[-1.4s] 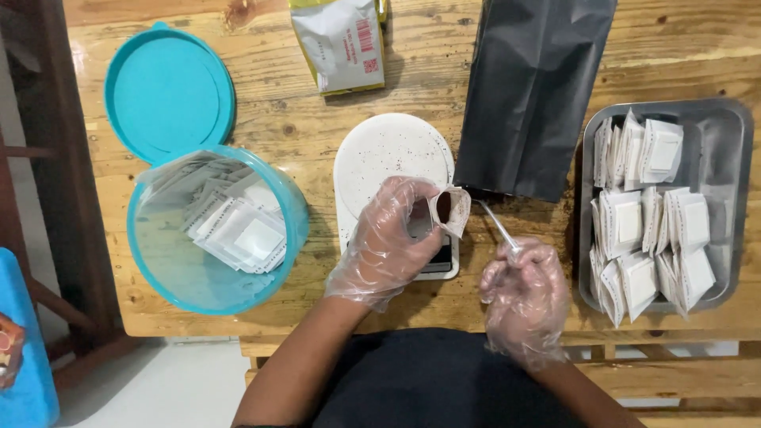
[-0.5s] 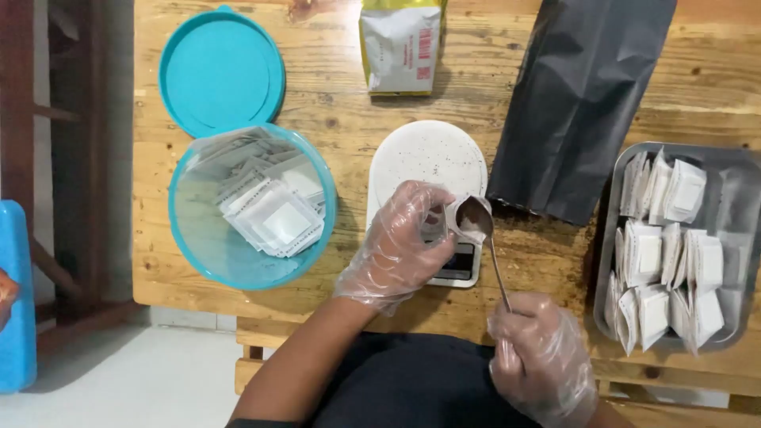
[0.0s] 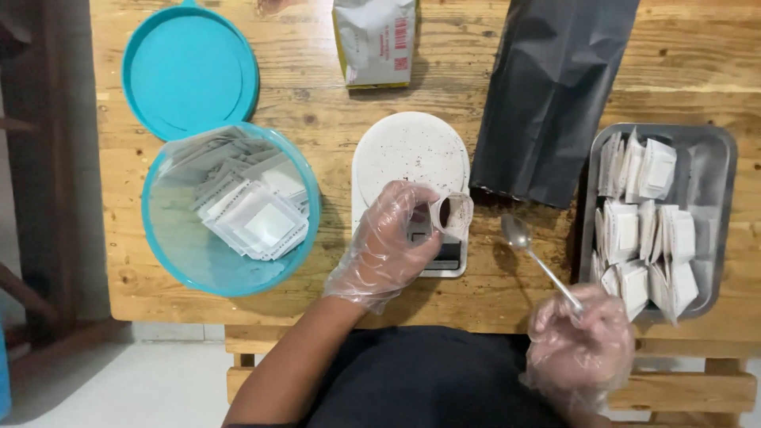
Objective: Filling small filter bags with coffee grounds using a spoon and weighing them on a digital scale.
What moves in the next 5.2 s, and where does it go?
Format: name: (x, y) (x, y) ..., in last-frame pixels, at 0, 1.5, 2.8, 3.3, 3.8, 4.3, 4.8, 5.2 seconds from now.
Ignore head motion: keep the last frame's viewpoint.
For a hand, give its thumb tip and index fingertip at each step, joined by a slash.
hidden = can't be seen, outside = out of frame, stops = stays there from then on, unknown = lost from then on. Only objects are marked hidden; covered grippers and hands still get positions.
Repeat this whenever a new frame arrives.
white paper filter bag: (451, 214) (432, 251) (402, 188) (402, 188) (404, 174) (419, 189) (477, 218) (490, 211)
long metal spoon: (542, 265) hidden hidden hidden hidden hidden (523, 206) (523, 206)
left hand: (434, 224)/(437, 200) (411, 258)/(432, 246) (374, 218)/(380, 207) (362, 244)/(360, 229) (380, 189)/(369, 156) (391, 191)/(394, 181) (446, 230)/(454, 224) (456, 220)/(466, 214)
right hand: (597, 349)/(576, 322) (433, 266)/(453, 224) (461, 207)/(462, 189) (447, 231)/(450, 217) (441, 192)/(454, 161) (439, 200)/(450, 188) (528, 225)/(528, 226) (507, 223)/(511, 228)

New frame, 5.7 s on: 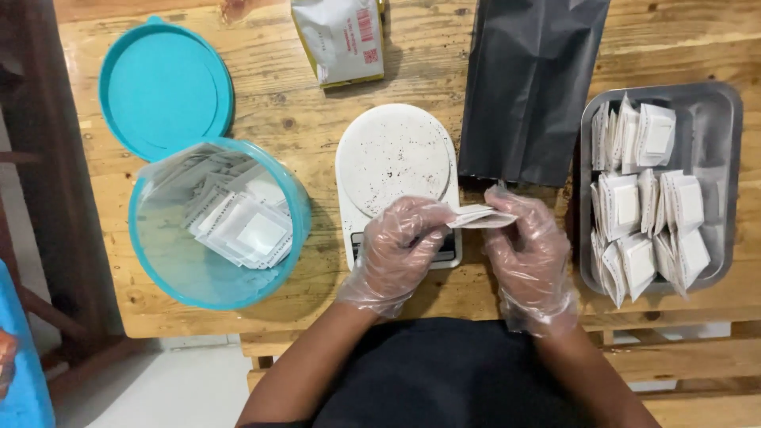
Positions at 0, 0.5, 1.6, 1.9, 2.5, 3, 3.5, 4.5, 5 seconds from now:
white paper filter bag: (478, 218) (479, 259) (471, 248) (472, 250) (464, 243) (459, 244) (468, 257) (452, 247) (461, 243)
left hand: (444, 223)/(451, 216) (472, 274)/(489, 202) (447, 255)/(477, 219) (444, 256)/(474, 221) (439, 253)/(474, 218) (440, 247)/(462, 219) (462, 273)/(475, 235) (463, 256)/(450, 225) (472, 257)/(456, 225)
right hand: (494, 219)/(494, 198) (492, 239)/(474, 237) (470, 280)/(494, 222) (476, 280)/(482, 263) (476, 246)/(475, 249) (484, 263)/(477, 246) (508, 264)/(493, 252) (505, 198)/(503, 208) (509, 199)/(512, 196)

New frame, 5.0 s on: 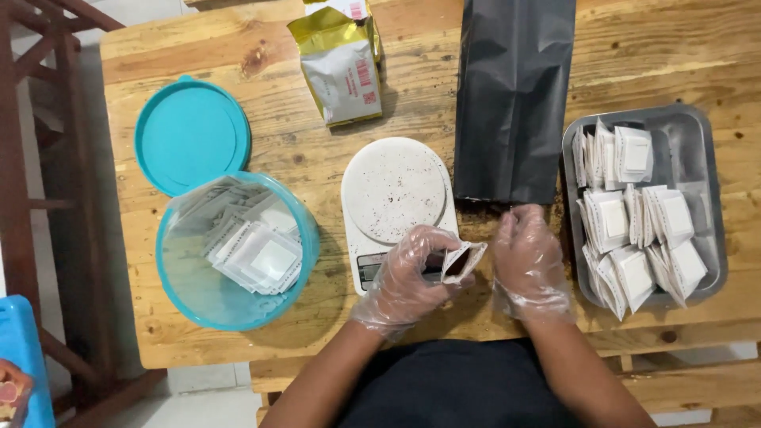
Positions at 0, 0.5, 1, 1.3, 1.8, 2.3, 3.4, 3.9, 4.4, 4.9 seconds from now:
white paper filter bag: (461, 262) (475, 255) (484, 249) (482, 246) (475, 245) (454, 237) (439, 213) (452, 220) stops
long metal spoon: hidden hidden (512, 217) (521, 236) (513, 258) (517, 269) (506, 261) (505, 259) (495, 258) (491, 256)
left hand: (473, 276)/(457, 246) (487, 269)/(471, 238) (492, 258)/(477, 231) (485, 252)/(478, 231) (479, 248)/(470, 229) (463, 233)/(446, 221) (442, 209)/(425, 199) (446, 218)/(435, 201) (438, 226)/(429, 206) (434, 221)/(432, 209)
right hand: (507, 222)/(510, 220) (501, 217)/(508, 214) (518, 228)/(511, 231) (535, 265)/(530, 273) (538, 298)/(530, 309) (555, 315)/(555, 322) (564, 304)/(563, 317) (566, 293)/(560, 317) (558, 291)/(553, 310) (556, 280)/(553, 299)

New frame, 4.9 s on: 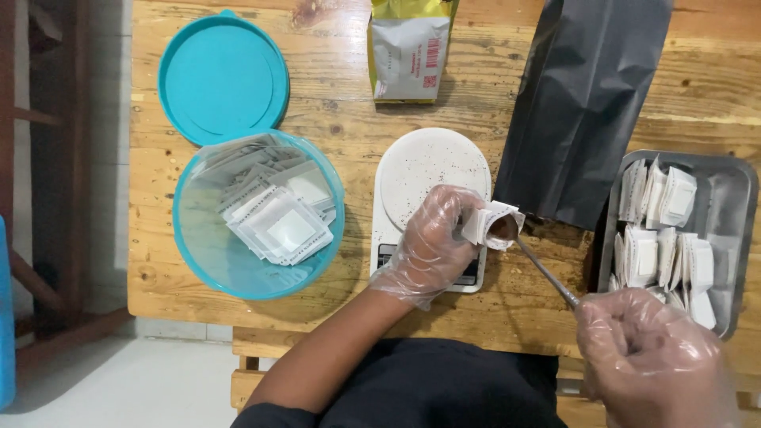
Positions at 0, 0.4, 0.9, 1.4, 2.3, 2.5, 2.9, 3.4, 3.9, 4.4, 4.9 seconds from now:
white paper filter bag: (495, 225) (491, 224) (488, 223) (500, 241) (515, 237) (511, 239) (492, 264) (438, 238) (433, 191) (422, 195) (422, 195)
long metal spoon: (541, 266) (539, 265) (537, 262) (561, 291) (539, 231) (535, 229) (524, 222) hidden hidden hidden hidden
left hand: (476, 217)/(480, 205) (464, 222)/(476, 206) (465, 220)/(473, 205) (501, 244)/(489, 221) (501, 235)/(519, 209) (500, 234)/(520, 211) (460, 255)/(487, 237) (402, 236)/(416, 229) (402, 197)/(402, 175) (377, 243)/(378, 219) (388, 237)/(387, 213)
right hand: (598, 302)/(589, 319) (587, 308)/(580, 326) (594, 312)/(585, 331) (622, 330)/(616, 351) (533, 247)/(534, 232) (530, 258)/(536, 236) (490, 271)/(497, 257) (451, 239)/(456, 234) (468, 183)/(473, 169) (477, 225)/(481, 211) (469, 222)/(473, 208)

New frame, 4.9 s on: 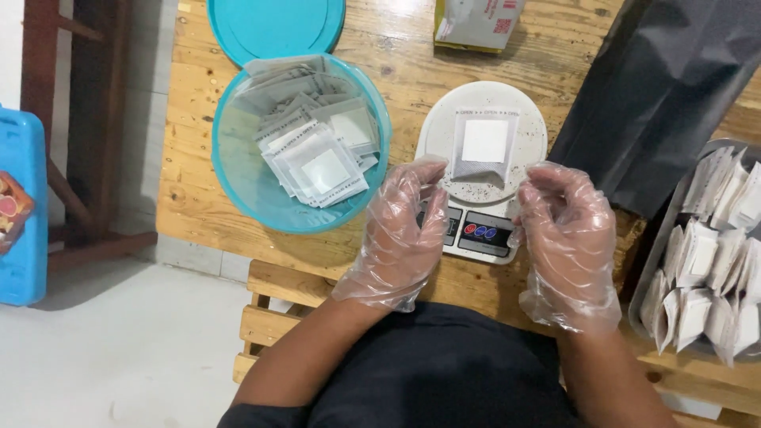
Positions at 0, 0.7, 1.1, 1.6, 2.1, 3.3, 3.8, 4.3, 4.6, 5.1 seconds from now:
white paper filter bag: (484, 146) (487, 131) (494, 149) (592, 197) outside outside outside outside outside outside
left hand: (436, 189)/(440, 163) (455, 134)/(459, 98) (466, 144)/(470, 114) (550, 173)/(565, 164) outside outside (726, 199)/(728, 199) (690, 204)/(718, 191) (699, 192)/(719, 187) (725, 200)/(731, 206)
right hand: (523, 188)/(530, 174) (508, 142)/(524, 121) (503, 161)/(515, 155) (584, 197)/(586, 186) outside outside (746, 228)/(738, 222) outside outside outside

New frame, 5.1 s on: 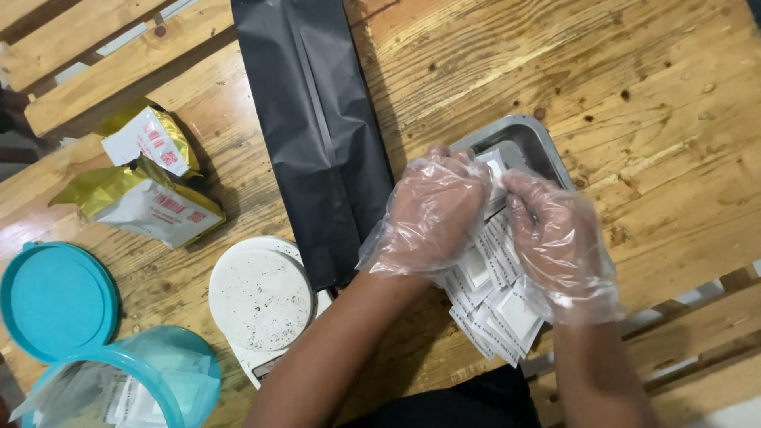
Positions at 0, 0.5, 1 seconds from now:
white paper filter bag: (493, 172) (492, 177) (468, 186)
left hand: (464, 199)/(474, 199) (459, 201)/(467, 192) (449, 213)/(457, 209)
right hand: (509, 237)/(585, 187) (512, 205)/(502, 185) (470, 231)/(472, 205)

